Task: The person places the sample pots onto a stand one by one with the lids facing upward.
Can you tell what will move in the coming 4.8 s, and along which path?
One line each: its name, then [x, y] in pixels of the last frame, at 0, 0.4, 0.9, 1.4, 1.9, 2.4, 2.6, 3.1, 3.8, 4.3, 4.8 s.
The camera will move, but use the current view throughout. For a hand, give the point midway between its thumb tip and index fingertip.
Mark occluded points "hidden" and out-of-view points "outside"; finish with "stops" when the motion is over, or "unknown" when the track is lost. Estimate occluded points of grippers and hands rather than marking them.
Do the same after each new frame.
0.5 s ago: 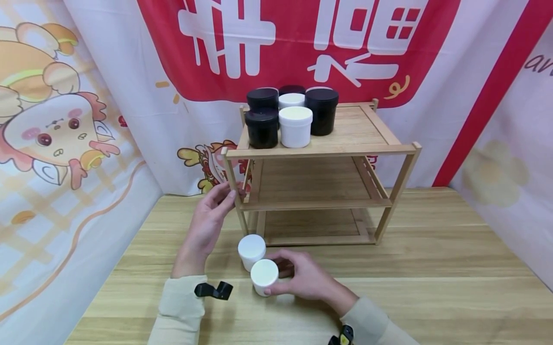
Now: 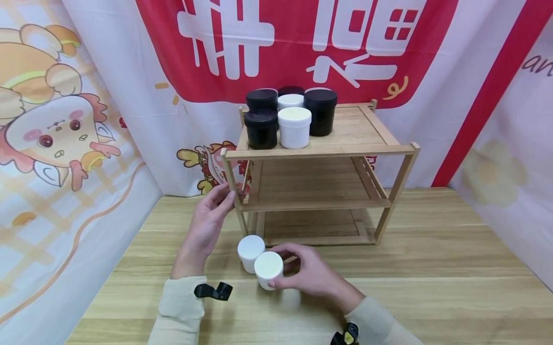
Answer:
small white lidded pot: [269, 269] [279, 257] [292, 245] [306, 237] [315, 232] [319, 225] [324, 220] [339, 193] [343, 161] [343, 133] [331, 123]
right hand: [265, 267] [275, 255] [289, 243] [303, 234] [312, 229] [317, 222] [322, 215] [337, 187] [343, 152] [341, 123] [328, 112]

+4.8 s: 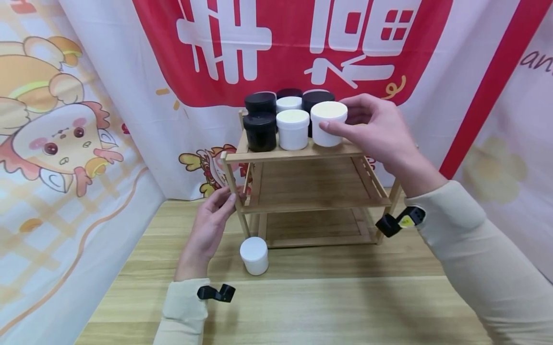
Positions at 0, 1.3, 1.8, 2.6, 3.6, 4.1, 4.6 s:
right hand: [325, 114] [321, 124] [321, 124] [335, 125] [342, 177] [320, 199] [310, 212]

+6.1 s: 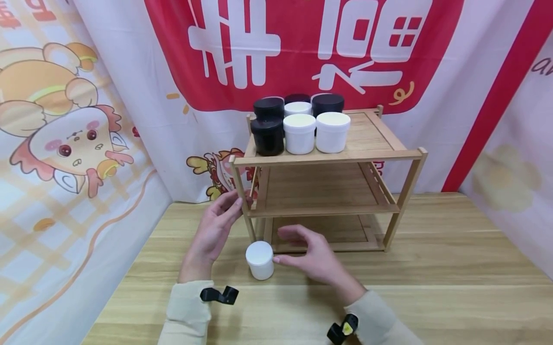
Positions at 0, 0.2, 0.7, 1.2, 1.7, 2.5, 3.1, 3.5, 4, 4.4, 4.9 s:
white lidded pot: [260, 260] [260, 260] [260, 259] [260, 258] [260, 259] [272, 261] [310, 254] [336, 241] [360, 223] [372, 206] [379, 186]
right hand: [272, 244] [267, 247] [259, 253] [257, 257] [258, 256] [271, 258] [310, 251] [335, 237] [360, 217] [373, 201] [381, 181]

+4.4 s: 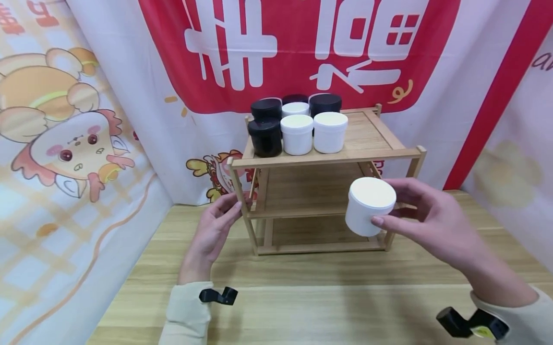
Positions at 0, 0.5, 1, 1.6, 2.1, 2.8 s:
white lidded pot: [370, 206] [377, 186] [383, 156] [379, 131] [370, 129] [363, 125]
right hand: [371, 201] [378, 181] [384, 150] [380, 124] [371, 119] [363, 116]

